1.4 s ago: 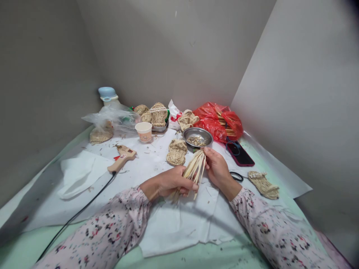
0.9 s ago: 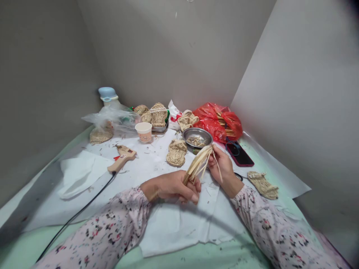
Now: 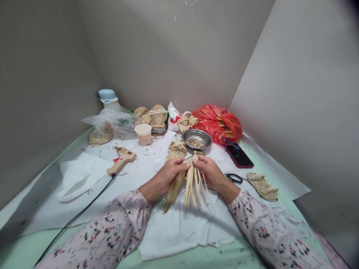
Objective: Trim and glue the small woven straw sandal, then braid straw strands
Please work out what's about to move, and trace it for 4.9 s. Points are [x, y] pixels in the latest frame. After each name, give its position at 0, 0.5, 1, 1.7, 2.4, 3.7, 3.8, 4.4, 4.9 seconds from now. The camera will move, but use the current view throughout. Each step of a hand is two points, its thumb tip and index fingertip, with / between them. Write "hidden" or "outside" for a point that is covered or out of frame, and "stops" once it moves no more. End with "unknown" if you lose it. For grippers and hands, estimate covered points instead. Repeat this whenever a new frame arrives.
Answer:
bundle of straw strands: [191, 179] [190, 183] [189, 183] [188, 183] [185, 188] [199, 186] [199, 187] [194, 185] [188, 182]
right hand: [194, 160]/[191, 161] [193, 164]/[190, 159] [192, 165]/[190, 159] [191, 166]/[189, 164] [187, 168]/[189, 173] [190, 165]/[194, 170] stops

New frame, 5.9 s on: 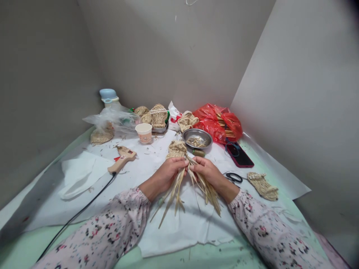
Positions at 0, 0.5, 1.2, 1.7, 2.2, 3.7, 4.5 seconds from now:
left hand: [192, 164]/[188, 166] [192, 164]/[190, 168] [193, 164]/[189, 170] [189, 170]/[188, 169] [189, 165]/[188, 171] [191, 164]/[179, 169] [190, 164]/[178, 170]

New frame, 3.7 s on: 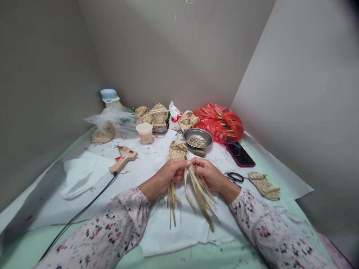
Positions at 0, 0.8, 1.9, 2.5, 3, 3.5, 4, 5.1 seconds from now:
left hand: [192, 163]/[180, 168] [191, 163]/[179, 170] [192, 166]/[179, 170] [192, 165]/[180, 170] [192, 168]/[183, 170] [190, 166]/[180, 168] [190, 165]/[181, 169] [192, 166]/[191, 165]
right hand: [192, 174]/[189, 169] [192, 166]/[193, 170] [192, 166]/[197, 172] [195, 175]/[193, 172] [193, 165]/[197, 170] [193, 170]/[191, 167] [189, 173]/[189, 168] [195, 167]/[190, 164]

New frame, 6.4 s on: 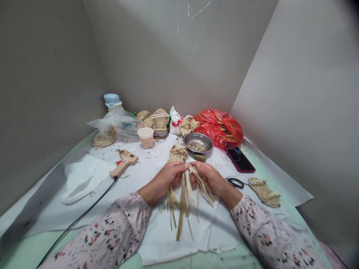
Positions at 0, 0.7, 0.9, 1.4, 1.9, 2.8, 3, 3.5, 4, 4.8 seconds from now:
left hand: [190, 165]/[185, 171] [192, 164]/[184, 172] [192, 165]/[184, 172] [187, 160]/[185, 168] [183, 158]/[177, 167] [183, 160]/[177, 168] [186, 167]/[177, 168] [190, 166]/[183, 172] [187, 168]/[182, 167] [191, 168]/[183, 171]
right hand: [195, 164]/[186, 167] [190, 174]/[186, 167] [193, 172]/[187, 167] [192, 169]/[186, 170] [195, 164]/[188, 171] [194, 167]/[188, 166] [197, 161]/[191, 162] [187, 173]/[190, 173] [192, 166]/[194, 172] [191, 168]/[192, 177]

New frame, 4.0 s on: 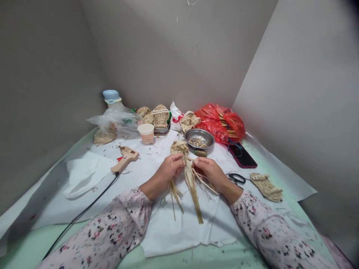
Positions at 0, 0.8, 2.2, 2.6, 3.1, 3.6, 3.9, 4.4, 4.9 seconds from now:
left hand: [188, 164]/[183, 163] [192, 164]/[184, 167] [192, 162]/[186, 169] [196, 162]/[192, 171] [195, 160]/[192, 170] [192, 161]/[186, 169] [191, 162]/[188, 170] [187, 160]/[182, 167] [193, 163]/[186, 171]
right hand: [193, 162]/[195, 168] [192, 164]/[193, 173] [195, 159]/[193, 178] [190, 163]/[193, 176] [191, 163]/[195, 176] [195, 157]/[190, 176] [189, 163]/[192, 175] [197, 156]/[190, 163] [199, 153]/[195, 173]

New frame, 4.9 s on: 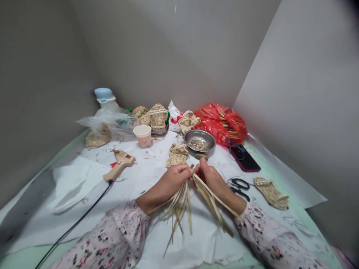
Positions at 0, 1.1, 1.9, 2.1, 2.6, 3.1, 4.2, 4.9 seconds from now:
bundle of straw strands: [190, 188] [190, 192] [191, 190] [191, 190] [189, 189] [189, 191] [194, 185] [198, 182]
left hand: [194, 170]/[187, 179] [196, 175]/[193, 180] [189, 168]/[189, 176] [189, 167]/[187, 177] [192, 171]/[192, 176] [196, 170]/[193, 178] [198, 177]/[200, 187] [202, 189]/[200, 197]
right hand: [201, 159]/[196, 181] [190, 170]/[192, 179] [193, 166]/[192, 170] stops

